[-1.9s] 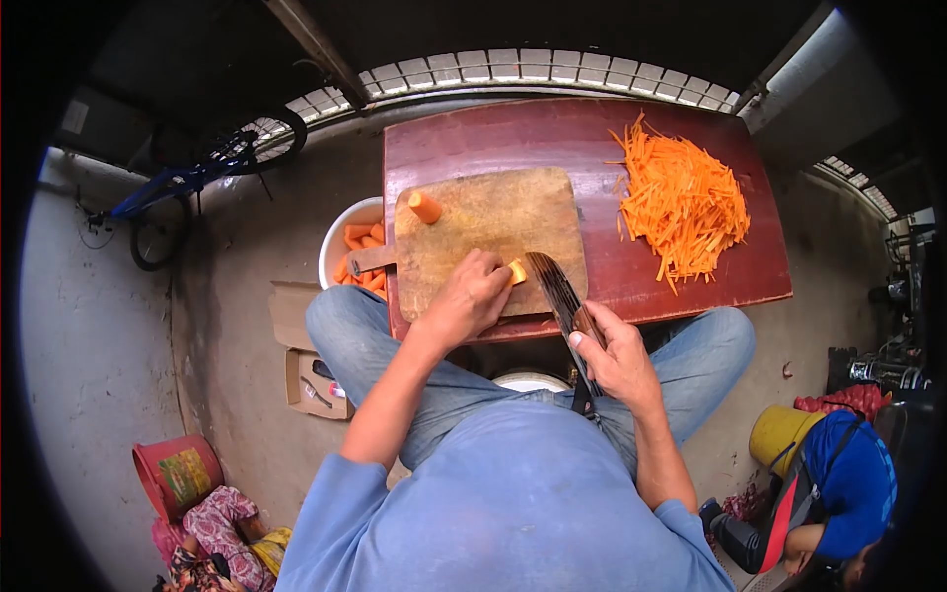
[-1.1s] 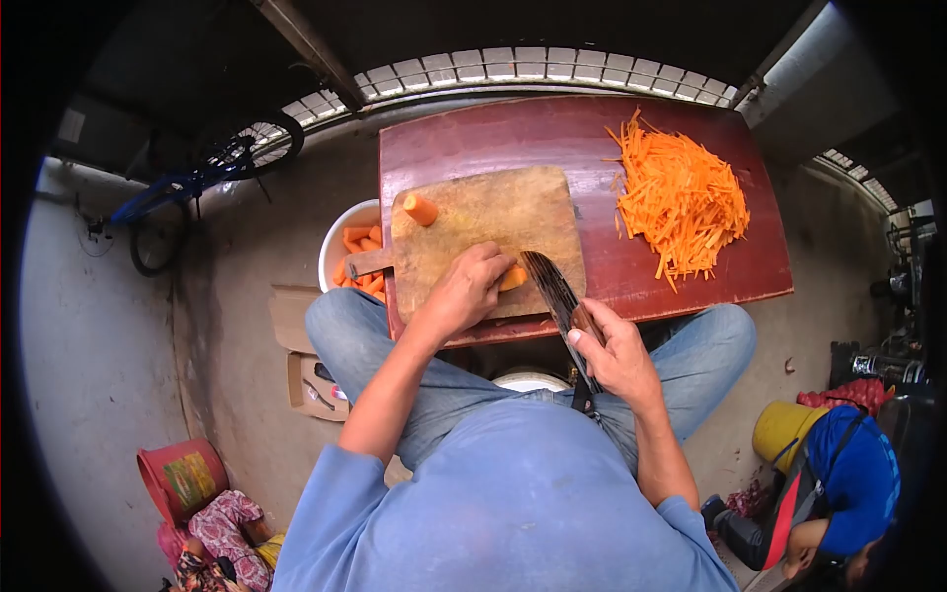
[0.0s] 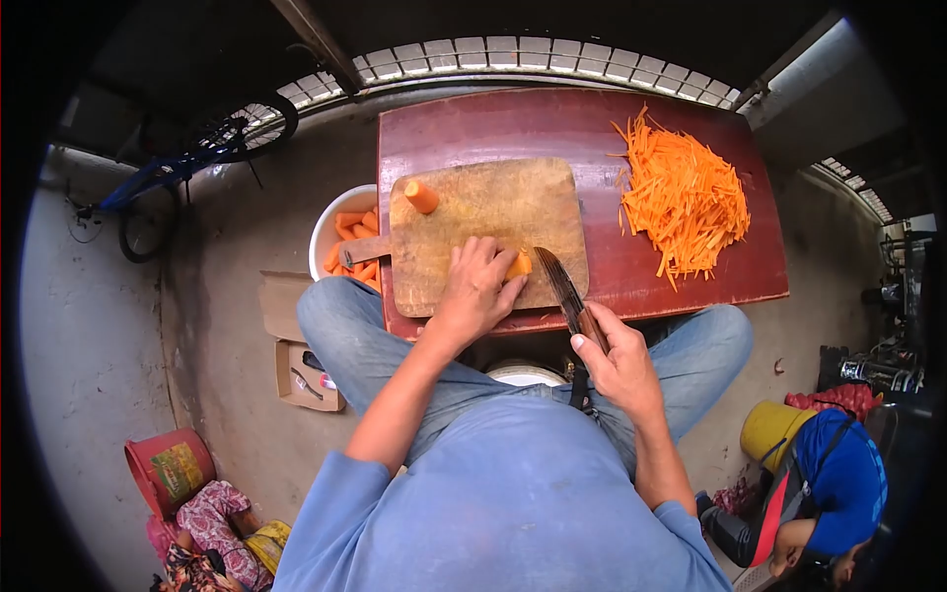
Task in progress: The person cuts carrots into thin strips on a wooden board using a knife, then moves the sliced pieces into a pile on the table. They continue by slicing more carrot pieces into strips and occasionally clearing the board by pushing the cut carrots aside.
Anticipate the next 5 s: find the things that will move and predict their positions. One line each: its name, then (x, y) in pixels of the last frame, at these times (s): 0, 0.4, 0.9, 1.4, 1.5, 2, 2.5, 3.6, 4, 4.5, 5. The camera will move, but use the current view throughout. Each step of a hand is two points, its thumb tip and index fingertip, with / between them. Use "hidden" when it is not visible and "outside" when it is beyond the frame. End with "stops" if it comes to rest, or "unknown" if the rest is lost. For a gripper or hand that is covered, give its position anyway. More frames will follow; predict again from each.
cleaver with patterned blade and wooden handle: (568, 297) (553, 288) (549, 299) (541, 287) (537, 281) (536, 281) (532, 274) (526, 278) (525, 269) (526, 278) (519, 273)
left hand: (517, 278)/(513, 256) (515, 270)/(514, 246) (510, 279)/(519, 259) (501, 280)/(516, 257) (502, 282)/(517, 258) (501, 279)/(513, 259) (494, 284)/(512, 262) stops
right hand: (576, 340)/(580, 307) (562, 329)/(567, 298) (559, 342)/(565, 306) (553, 325)/(557, 292) (549, 320)/(552, 289) (548, 319)/(548, 287) (545, 316)/(548, 285) (538, 318)/(540, 283) (538, 311)/(539, 280) stops

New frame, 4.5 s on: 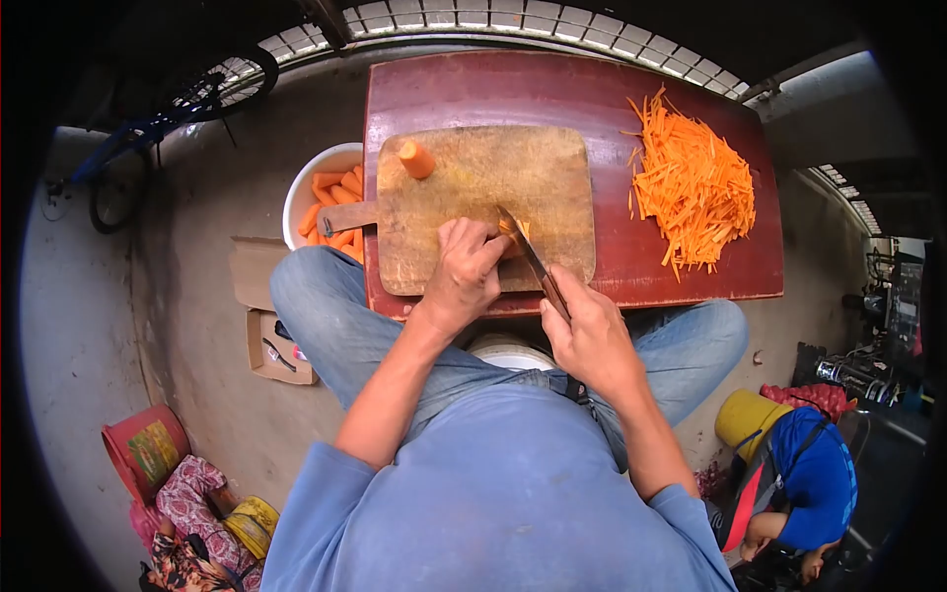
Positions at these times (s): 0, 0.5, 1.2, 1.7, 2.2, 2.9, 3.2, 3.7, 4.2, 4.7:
cleaver with patterned blade and wooden handle: (536, 262) (529, 255) (533, 261) (526, 259) (524, 258) (521, 252) (519, 252) (520, 258) stops
left hand: (489, 257)/(508, 241) (491, 255)/(509, 240) (491, 255)/(503, 242) (493, 252)/(504, 243) (494, 252)/(500, 246) (493, 249)/(499, 245) (494, 252)/(500, 246) (496, 249)/(498, 242) (492, 249)/(489, 225) (489, 250)/(485, 215)
right hand: (545, 303)/(548, 270) (543, 296)/(545, 263) (545, 305)/(545, 271) (539, 306)/(541, 272) (537, 300)/(540, 267) (535, 299)/(540, 273) (533, 296)/(537, 266) (530, 300)/(536, 279) (525, 302)/(530, 275) (525, 301)/(528, 276)

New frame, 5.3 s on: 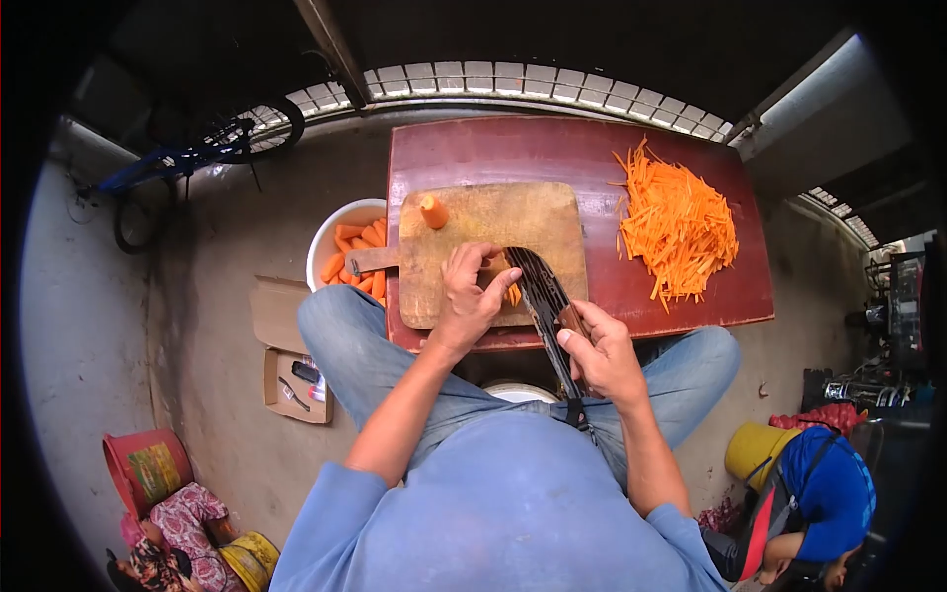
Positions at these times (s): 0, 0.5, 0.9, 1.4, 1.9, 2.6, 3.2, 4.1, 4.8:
cleaver with patterned blade and wooden handle: (550, 303) (560, 312) (560, 335) (555, 331) (588, 321) (532, 309) (658, 280) (737, 263) (733, 252)
small stack of carrot slices: (511, 287) (513, 286) (519, 285) (518, 281) (515, 282) (502, 278) (650, 229) hidden hidden
left hand: (509, 271)/(497, 254) (499, 270)/(500, 263) (523, 315)/(524, 269) (504, 261)/(506, 250) (504, 301)/(500, 252) (497, 285)/(500, 250) (645, 239)/(653, 219) (699, 242)/(711, 241) (679, 255)/(699, 249)
right hand: (559, 333)/(554, 308) (573, 350)/(571, 321) (575, 367)/(558, 345) (579, 368)/(564, 343) (605, 339)/(602, 319) (543, 317)/(542, 317) (678, 280)/(672, 277) (739, 269)/(740, 255) (737, 261)/(739, 258)

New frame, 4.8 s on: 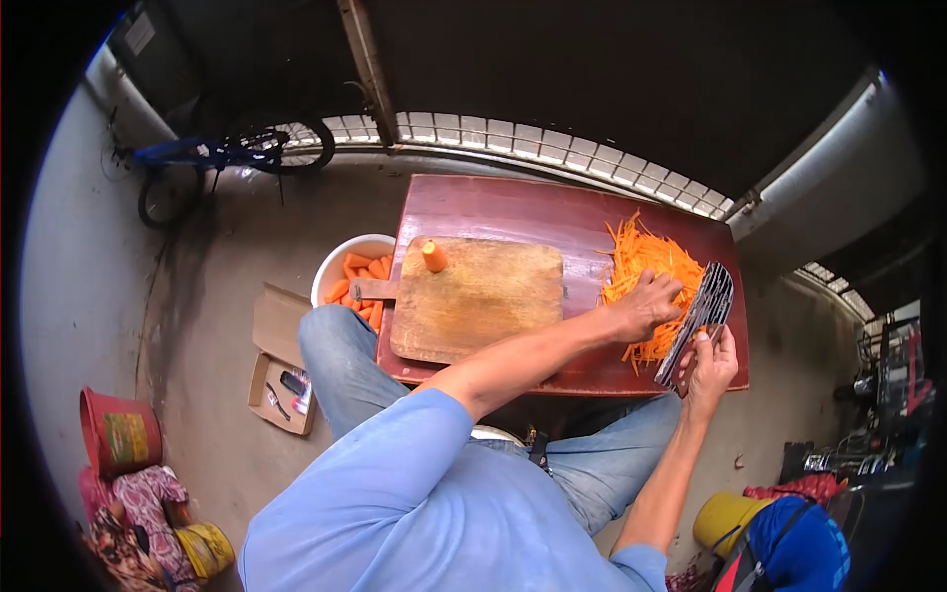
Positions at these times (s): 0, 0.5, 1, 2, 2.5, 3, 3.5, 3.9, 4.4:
cleaver with patterned blade and wooden handle: (701, 320) (631, 327) (558, 342) (518, 348) (508, 330) (521, 333) (524, 344) (509, 332) (521, 329)
thick peeled carrot chunk: (434, 256) (449, 274) (465, 292) (486, 319) stops
left hand: (652, 321)/(672, 316) (467, 247)/(471, 213) (457, 297)/(474, 278) (489, 324)/(492, 305) (488, 321)/(491, 303) (487, 322)/(492, 302) (489, 323)/(497, 304) (488, 323)/(498, 304) (488, 321)/(491, 298)
right hand: (704, 327)/(708, 325) (647, 343)/(647, 333) (557, 369)/(562, 345) (525, 387)/(533, 353) (512, 361)/(517, 335) (528, 373)/(536, 341) (530, 379)/(534, 354) (514, 360)/(519, 341) (526, 366)/(531, 339)

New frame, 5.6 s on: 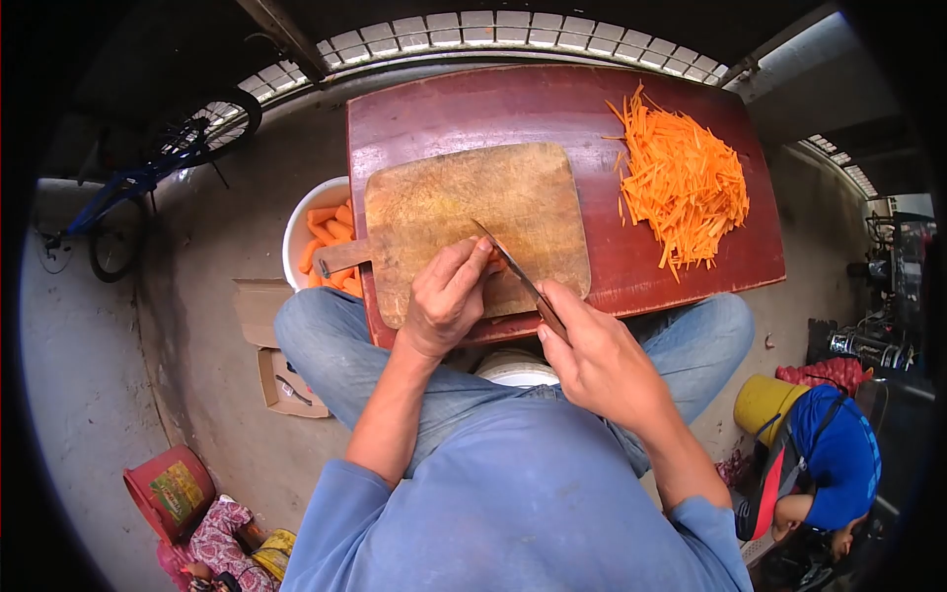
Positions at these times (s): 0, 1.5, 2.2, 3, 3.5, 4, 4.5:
cleaver with patterned blade and wooden handle: (524, 281) (513, 272) (528, 282) (521, 258) (520, 271) stops
right hand: (541, 333)/(541, 289) (524, 311)/(524, 274) (549, 338)/(548, 288) (537, 298)/(532, 264) (542, 323)/(538, 277) (546, 326)/(540, 280) (535, 312)/(531, 279)

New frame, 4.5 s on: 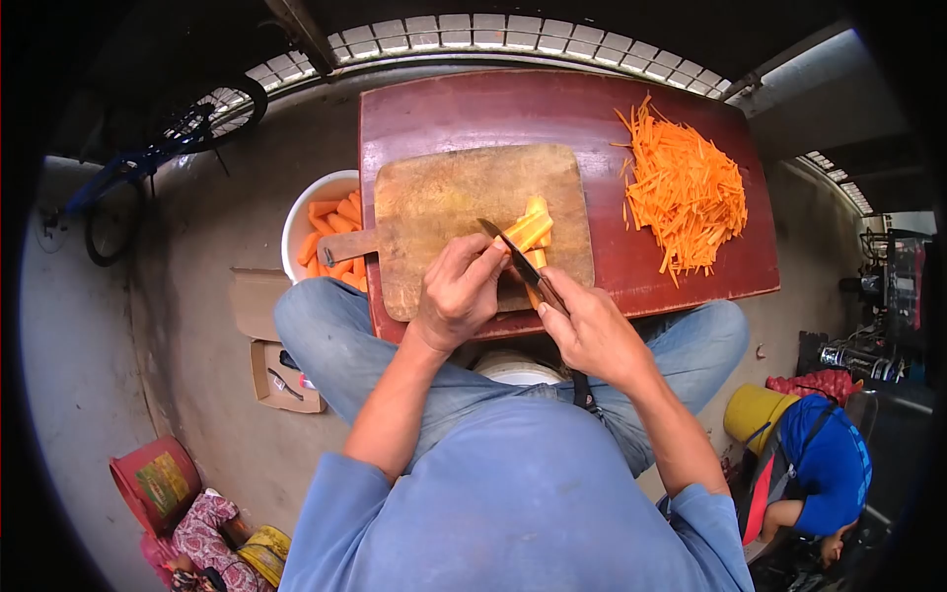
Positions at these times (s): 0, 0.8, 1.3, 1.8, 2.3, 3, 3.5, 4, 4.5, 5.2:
cleaver with patterned blade and wooden handle: (527, 271) (523, 273) (526, 266) (519, 273) (523, 269) (523, 268) (513, 277) (553, 248) (589, 290) (568, 269)
thick peeled carrot chunk: (499, 252) (498, 255) (500, 258) (496, 260) (498, 260) (496, 259) (495, 258) (505, 249) (526, 232) (466, 273)
left hand: (499, 262)/(500, 244) (487, 267)/(498, 249) stops
right hand: (544, 308)/(541, 276) (532, 309)/(532, 278) (550, 316)/(546, 279) (533, 315)/(532, 283) (544, 311)/(537, 271) (544, 311)/(539, 274) (527, 318)/(528, 287) (570, 298)/(567, 273) (596, 332)/(597, 306) (605, 293)/(601, 281)

